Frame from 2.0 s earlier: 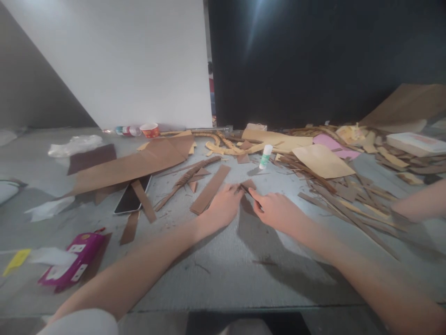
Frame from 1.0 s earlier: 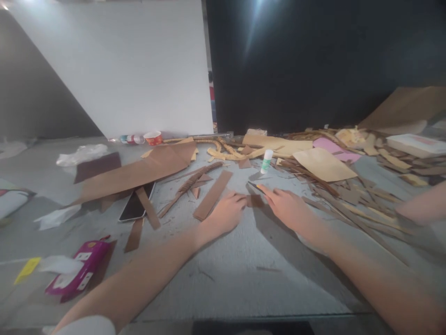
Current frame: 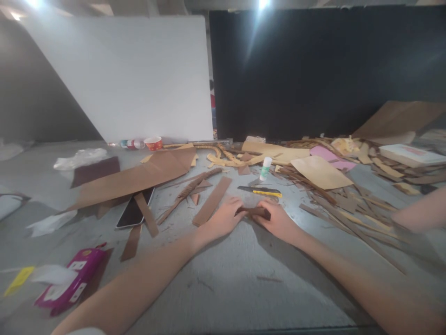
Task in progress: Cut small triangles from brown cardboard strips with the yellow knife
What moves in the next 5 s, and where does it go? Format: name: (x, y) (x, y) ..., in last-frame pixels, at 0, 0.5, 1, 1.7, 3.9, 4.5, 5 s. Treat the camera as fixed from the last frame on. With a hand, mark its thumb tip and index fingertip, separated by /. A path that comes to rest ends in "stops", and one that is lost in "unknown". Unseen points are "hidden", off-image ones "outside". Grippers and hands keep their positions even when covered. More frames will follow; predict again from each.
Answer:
short brown cardboard piece: (255, 212) (261, 207) (261, 209) (264, 217) (266, 208) (256, 208) (256, 209)
small brown cardboard triangle: hidden hidden (251, 214) hidden hidden (216, 177) (216, 177)
left hand: (247, 212)/(244, 215) (257, 212)/(251, 218) (259, 215)/(254, 221) (260, 219)/(255, 230) (226, 183)/(225, 178) (253, 208)/(248, 218) (253, 210)/(248, 220)
right hand: (253, 216)/(257, 218) (256, 207)/(263, 218) (257, 207)/(267, 221) (254, 216)/(263, 228) (265, 195)/(262, 207) (259, 203)/(261, 212) (260, 203)/(263, 216)

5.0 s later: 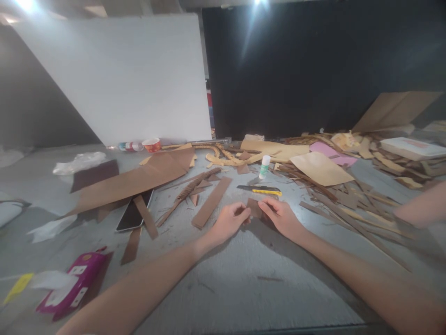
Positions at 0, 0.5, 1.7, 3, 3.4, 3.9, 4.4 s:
yellow utility knife: (261, 190) (261, 190) (261, 190) (260, 190) (267, 185) stops
short brown cardboard piece: (255, 208) (252, 214) (260, 196) (315, 171) stops
long brown cardboard strip: (213, 202) (213, 202) (213, 202) (217, 198) (222, 200) (243, 210) (243, 209)
left hand: (253, 209)/(248, 219) (252, 205)/(247, 217) (247, 204)/(250, 211) (229, 204)/(232, 200) (234, 207)/(240, 201) (249, 223)/(261, 219) (246, 217)/(260, 212)
right hand: (259, 203)/(263, 215) (257, 206)/(265, 221) (268, 190)/(272, 201) (272, 199)/(261, 189) (275, 196)/(268, 186) (270, 198)/(266, 198) (267, 199)/(265, 201)

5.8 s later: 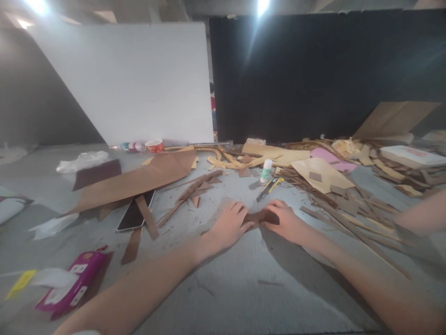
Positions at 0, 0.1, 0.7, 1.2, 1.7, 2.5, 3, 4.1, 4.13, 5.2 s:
long brown cardboard strip: (245, 221) (245, 223) (244, 228) (243, 228) (243, 225) (241, 219) (241, 219) (241, 211) stops
left hand: (254, 223)/(249, 220) (256, 225)/(251, 221) (255, 224)/(251, 221) (254, 222)/(252, 222) (249, 220)/(253, 223) (245, 214)/(250, 216) (245, 215)/(250, 217) (248, 217)/(250, 201) stops
right hand: (264, 222)/(262, 216) (264, 223)/(264, 218) (261, 229)/(265, 224) (260, 220)/(263, 224) (259, 217)/(261, 219) (264, 210)/(265, 216) (264, 210)/(265, 216) (269, 203)/(266, 207) stops

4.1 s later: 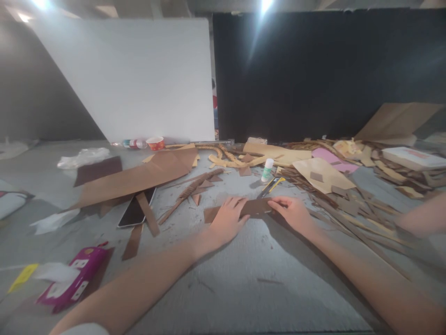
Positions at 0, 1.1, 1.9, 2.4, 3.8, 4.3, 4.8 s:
long brown cardboard strip: (242, 209) (243, 209) (244, 209) (241, 210) (239, 211) (232, 224) (232, 224)
left hand: (248, 216)/(251, 200) (247, 215)/(249, 201) (249, 221)/(260, 213) stops
right hand: (269, 202)/(267, 206) (269, 203)/(267, 207) (268, 204)/(264, 207) (268, 213)/(266, 219) (280, 218)/(267, 220) (274, 226)/(270, 234) (277, 227)/(270, 234)

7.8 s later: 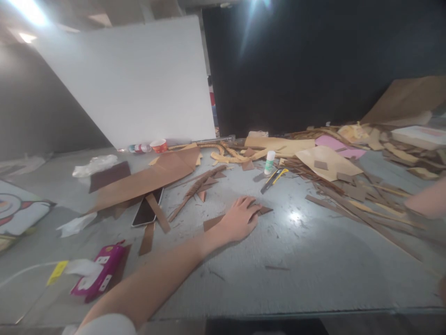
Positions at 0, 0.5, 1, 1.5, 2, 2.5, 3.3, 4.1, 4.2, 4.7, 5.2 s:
long brown cardboard strip: (236, 217) (235, 217) (235, 217) (235, 217) (247, 254) (232, 248) (234, 252) stops
left hand: (257, 216)/(264, 209) (257, 216)/(264, 208) (257, 215)/(264, 208) (257, 214)/(262, 207) (268, 206)/(270, 216) (266, 211)/(265, 218) (269, 211)/(265, 222) (270, 213)/(267, 223) (270, 214)/(266, 223) (267, 208)/(266, 223) (267, 208)/(266, 224)

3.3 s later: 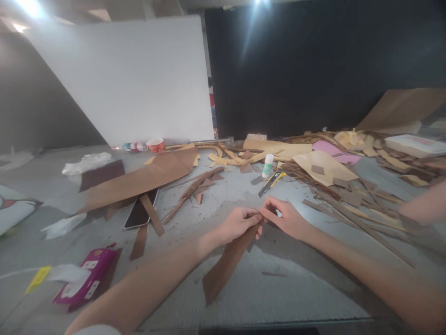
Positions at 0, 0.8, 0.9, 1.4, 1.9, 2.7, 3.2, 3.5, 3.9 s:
long brown cardboard strip: (231, 258) (231, 258) (230, 258) (233, 258) (232, 258) (267, 270) (283, 263) (295, 246) (294, 240)
left hand: (266, 215)/(263, 226) (268, 218)/(264, 228) (268, 218)/(264, 228) (265, 212)/(263, 227) (265, 212)/(263, 228) (266, 215)/(249, 226) (265, 213)/(260, 228) (264, 211)/(261, 218) (260, 214)/(257, 214)
right hand: (261, 209)/(265, 218) (259, 208)/(271, 221) (259, 210)/(271, 222) (260, 208)/(267, 222) (260, 209)/(268, 222) (263, 204)/(274, 217) (262, 210)/(271, 219) (262, 212)/(266, 221) (263, 215)/(265, 222)

